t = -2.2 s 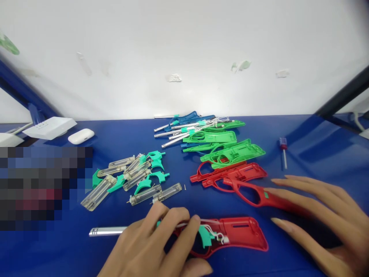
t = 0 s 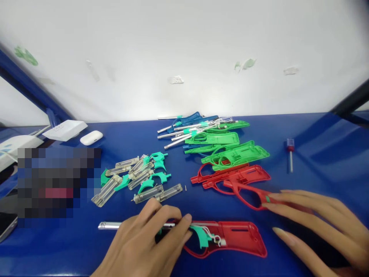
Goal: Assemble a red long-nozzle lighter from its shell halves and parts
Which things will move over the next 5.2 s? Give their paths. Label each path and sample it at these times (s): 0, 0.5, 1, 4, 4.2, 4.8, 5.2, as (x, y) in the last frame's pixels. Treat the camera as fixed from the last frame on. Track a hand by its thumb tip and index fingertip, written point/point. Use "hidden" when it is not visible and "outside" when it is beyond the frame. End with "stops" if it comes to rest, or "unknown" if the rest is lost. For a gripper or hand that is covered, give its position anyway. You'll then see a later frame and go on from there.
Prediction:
clear plastic lighter fuel tank: (170, 192) (170, 192) (170, 192) (206, 206) (207, 208) (202, 207) (204, 205)
left hand: (172, 228)/(191, 221) (132, 196)/(146, 193) (119, 188)/(127, 185) (126, 187)/(135, 187) (151, 203)/(159, 209) (180, 206)/(194, 209) (181, 206)/(189, 216)

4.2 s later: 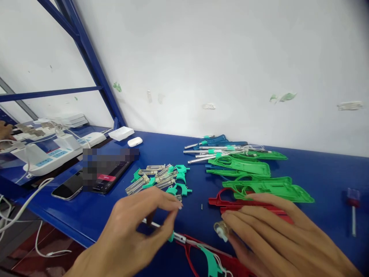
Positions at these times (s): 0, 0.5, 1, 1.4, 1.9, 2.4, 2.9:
clear plastic lighter fuel tank: (223, 230) (217, 227) (220, 224) (220, 224) (217, 226) (217, 233) (215, 235)
left hand: (172, 205)/(178, 212) (196, 216)/(209, 223) (197, 217)/(203, 229) (199, 219)/(204, 229) (196, 218)/(205, 230) (195, 224)/(205, 240) (189, 222)/(201, 238)
right hand: (236, 229)/(220, 223) (233, 232)/(218, 225) (237, 227)/(222, 221) (236, 225)/(223, 219) (237, 231)/(221, 222) (250, 230)/(222, 221) (250, 236)/(221, 226)

